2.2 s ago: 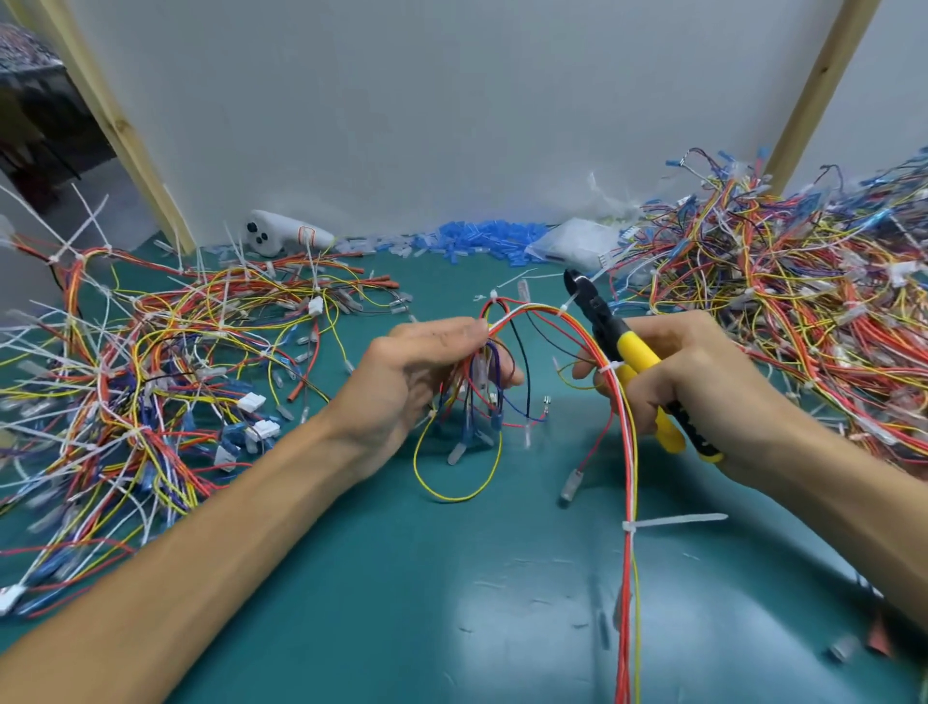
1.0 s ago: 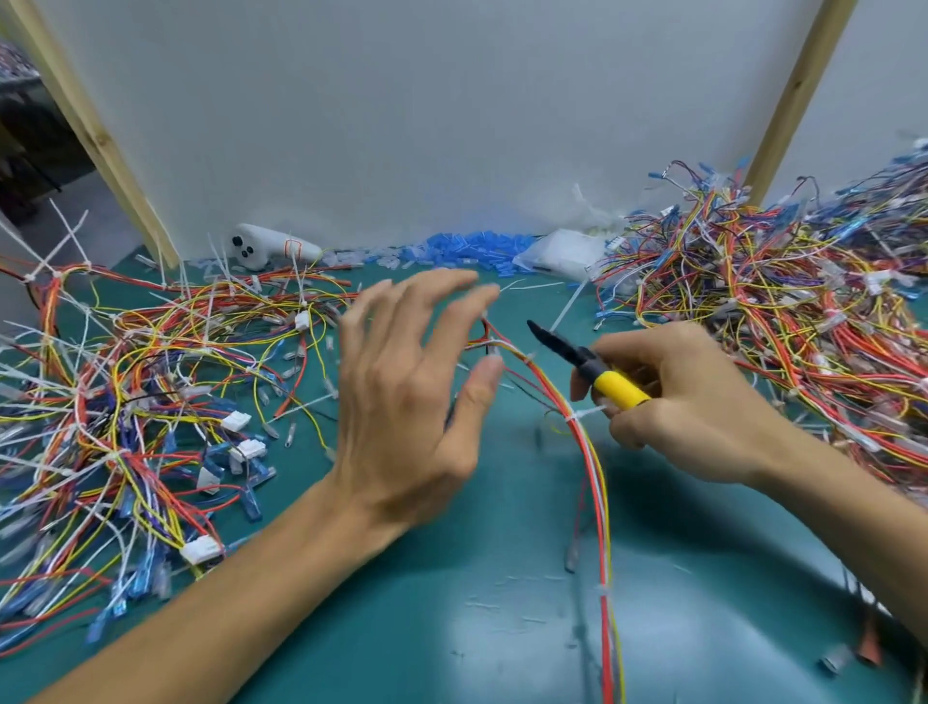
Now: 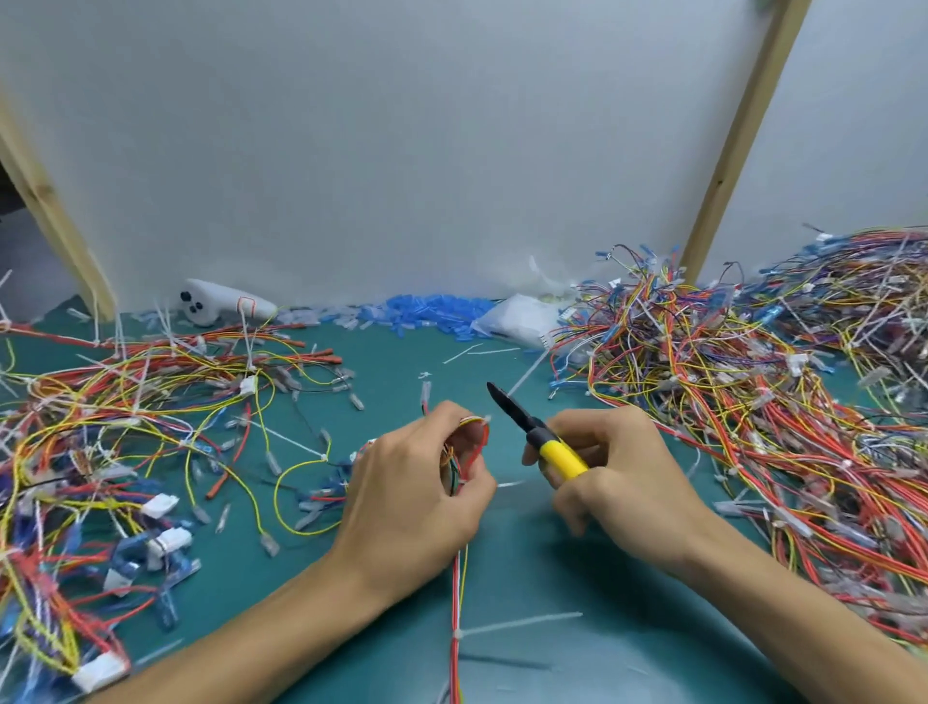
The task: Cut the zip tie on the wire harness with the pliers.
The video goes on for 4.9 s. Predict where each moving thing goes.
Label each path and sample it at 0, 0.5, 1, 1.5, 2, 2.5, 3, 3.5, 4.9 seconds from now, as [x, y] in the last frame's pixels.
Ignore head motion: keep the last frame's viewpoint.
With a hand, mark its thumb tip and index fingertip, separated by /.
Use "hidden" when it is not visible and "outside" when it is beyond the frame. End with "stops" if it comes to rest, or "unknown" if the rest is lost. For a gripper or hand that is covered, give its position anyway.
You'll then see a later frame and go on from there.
yellow-handled cutting pliers: [545, 440] [537, 433] [528, 444] [520, 445] [507, 451] [514, 461] [528, 450] stops
red and yellow wire harness: [464, 457] [457, 457] [439, 461] [432, 462] [436, 461] [439, 471] [461, 478] [454, 480] [460, 495]
left hand: [482, 460]/[479, 447] [483, 435]/[476, 436] [473, 438]/[468, 442] [467, 431]/[472, 434] [458, 426]/[465, 429] [465, 434]/[463, 449] [485, 457]/[494, 457] [455, 424]/[484, 454] [458, 424]/[473, 459]
right hand: [571, 521]/[534, 477] [517, 467]/[504, 438] [506, 474]/[504, 435] [504, 466]/[499, 430] [483, 472]/[484, 417] [499, 472]/[539, 484] [520, 469]/[554, 473] [519, 472]/[555, 472] [549, 491]/[528, 451]

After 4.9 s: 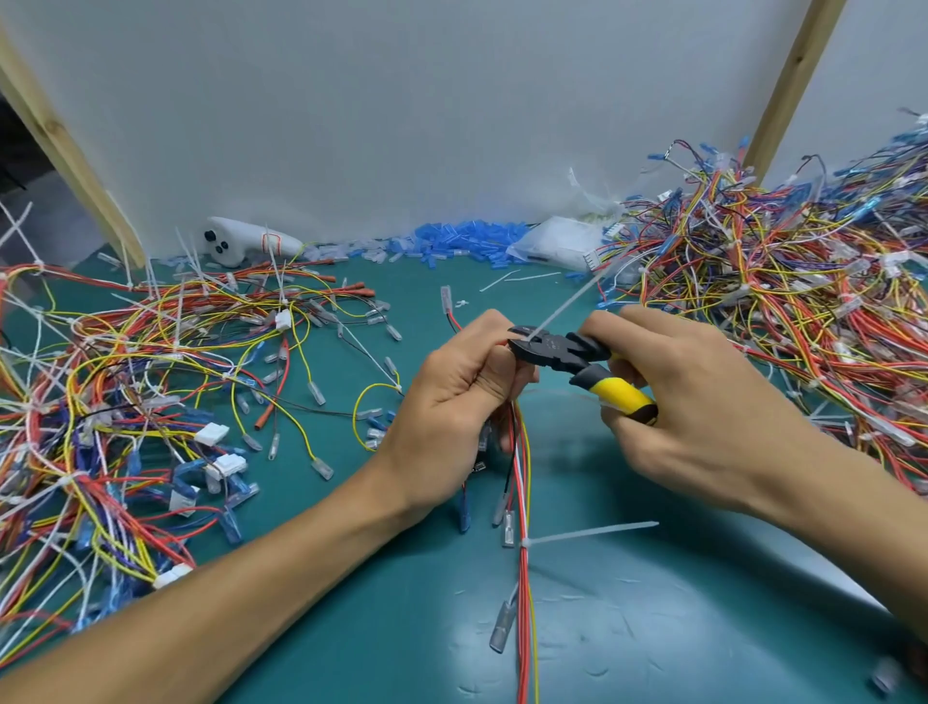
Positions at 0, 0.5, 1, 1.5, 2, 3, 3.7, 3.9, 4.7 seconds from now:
yellow-handled cutting pliers: [590, 370] [595, 376] [596, 369] [602, 370] [599, 371] [603, 363] stops
left hand: [511, 339]/[526, 378] [515, 343]/[524, 389] [515, 337]/[528, 385] [513, 349]/[517, 395] [512, 344]/[519, 392] [497, 331]/[503, 385] [496, 333]/[504, 385] [493, 337]/[505, 386] [494, 337]/[512, 382]
right hand: [613, 405]/[588, 365] [626, 408]/[624, 395] [620, 388]/[591, 355] [626, 378]/[612, 368] [610, 364]/[594, 373] [613, 375]/[605, 366] [609, 367]/[614, 372] [616, 365]/[612, 362] [631, 379]/[630, 379]

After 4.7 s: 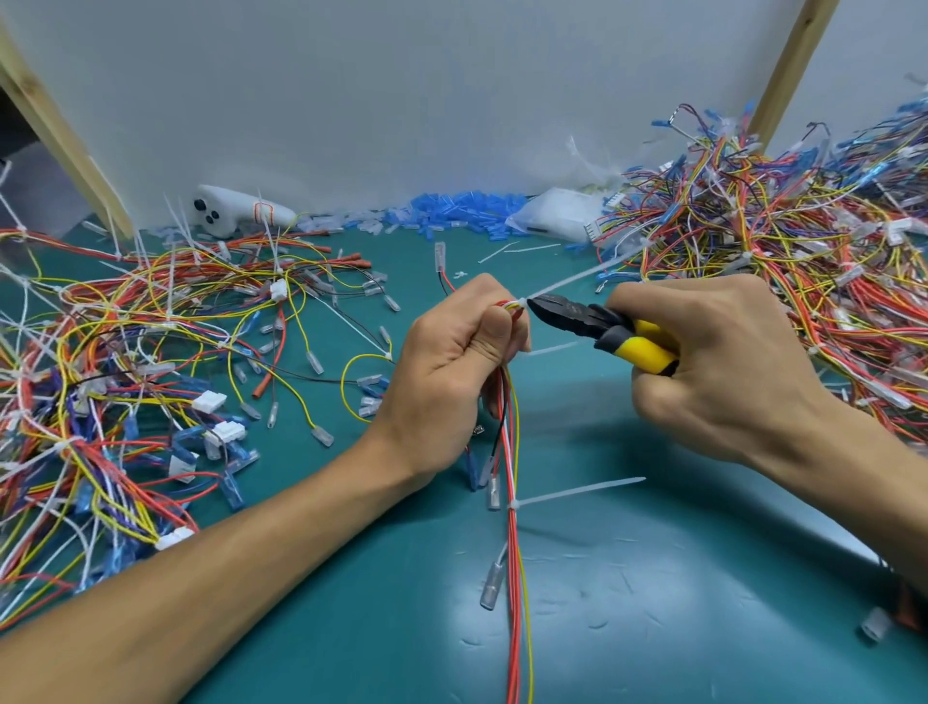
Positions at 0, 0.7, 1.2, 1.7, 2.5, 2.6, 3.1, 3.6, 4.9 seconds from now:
yellow-handled cutting pliers: [612, 331] [610, 338] [593, 348] [584, 354] [587, 356] [590, 352] [589, 357] [592, 361] [608, 330]
left hand: [496, 302]/[513, 348] [510, 305]/[516, 357] [503, 305]/[510, 359] [500, 306]/[509, 359] [507, 310]/[512, 365] [507, 308]/[507, 366] [506, 307]/[500, 367] [510, 312]/[507, 369] [492, 293]/[502, 353]
right hand: [634, 344]/[633, 345] [627, 350]/[634, 350] [601, 362]/[605, 350] [604, 379]/[597, 358] [603, 366]/[609, 361] [605, 359]/[608, 351] [608, 370]/[590, 355] [610, 370]/[600, 359] [621, 348]/[632, 339]

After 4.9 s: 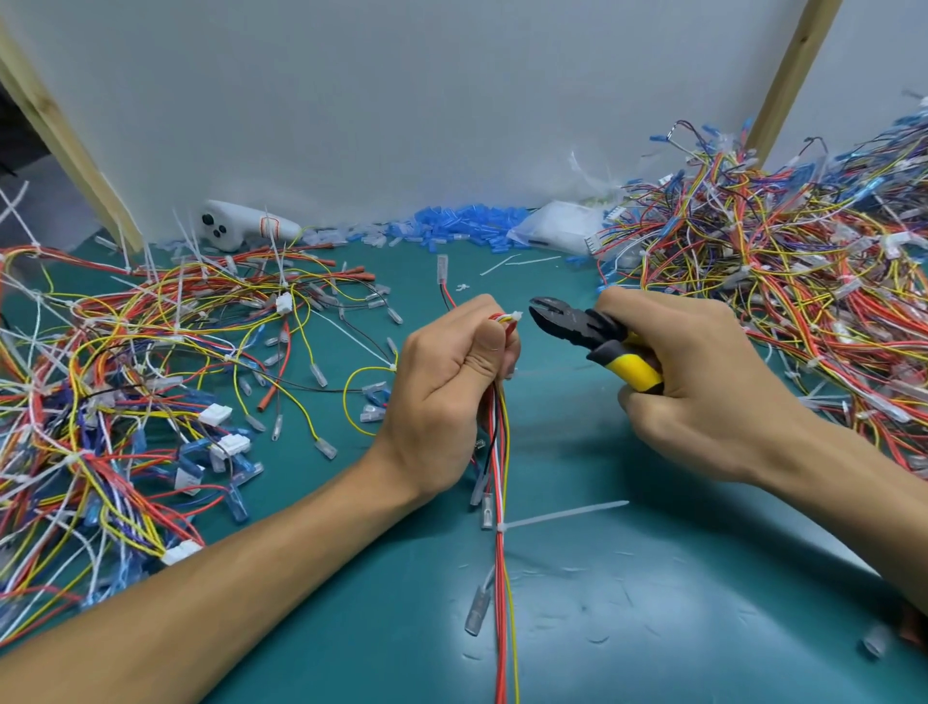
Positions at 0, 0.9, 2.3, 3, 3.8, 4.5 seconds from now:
yellow-handled cutting pliers: [606, 344] [599, 354] [587, 367] [595, 364] [586, 372] [610, 331]
left hand: [492, 309]/[502, 367] [497, 312]/[503, 371] [498, 319]/[507, 380] [499, 317]/[504, 381] [498, 322]/[504, 383] [460, 291]/[476, 340]
right hand: [620, 361]/[630, 353] [603, 364]/[624, 368] [606, 384]/[603, 379] [600, 363]/[612, 367] [607, 388]/[604, 391] [630, 363]/[617, 347]

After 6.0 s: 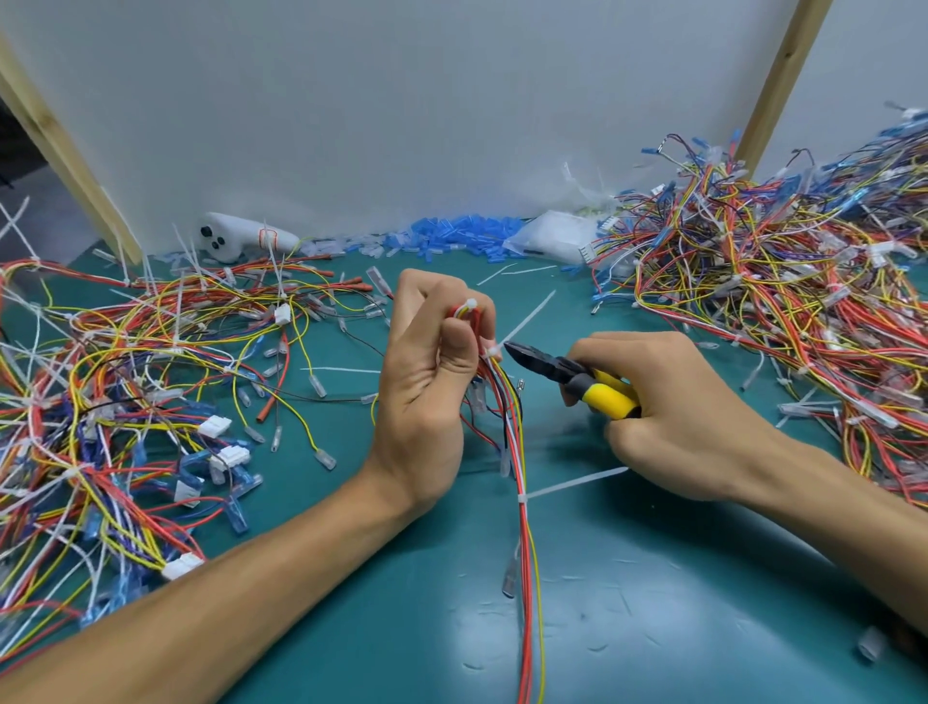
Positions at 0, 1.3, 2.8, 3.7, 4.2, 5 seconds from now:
yellow-handled cutting pliers: [579, 382] [668, 293] [609, 344] [594, 359] [594, 368] [596, 371]
red and yellow wire harness: [500, 380] [626, 282] [533, 375] [520, 372] [528, 375] [529, 378]
white zip tie tail: [528, 319] [593, 259] [569, 285] [583, 284] [595, 300] [594, 316]
left hand: [455, 306]/[488, 336] [453, 351]/[523, 275] [540, 382]/[533, 347] [524, 356]/[525, 342] [531, 356]/[534, 350] [536, 360]/[528, 357]
right hand: [589, 394]/[580, 404] [668, 320]/[667, 327] [629, 362]/[627, 359] [613, 376]/[595, 371] [606, 383]/[619, 390] [613, 391]/[620, 388]

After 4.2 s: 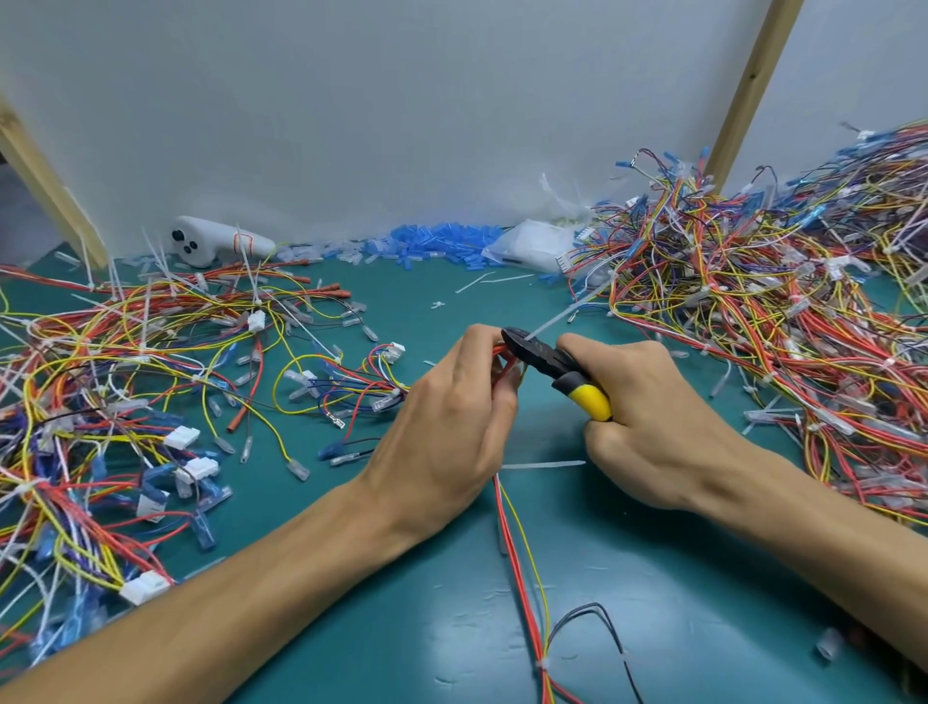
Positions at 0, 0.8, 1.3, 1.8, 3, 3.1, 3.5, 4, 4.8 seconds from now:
yellow-handled cutting pliers: [567, 377] [570, 381] [567, 379] [567, 371] [577, 369] [576, 370] [578, 373] [566, 385] [639, 298]
white zip tie tail: [568, 311] [567, 327] [579, 354] [581, 344] [551, 467] stops
right hand: [579, 392]/[591, 400] [586, 400]/[592, 398] [582, 392]/[583, 397] [574, 383]/[593, 385] [593, 386]/[604, 383] [594, 388]/[602, 385] [598, 396]/[598, 388] [595, 414]/[583, 398] [621, 389]/[625, 361]

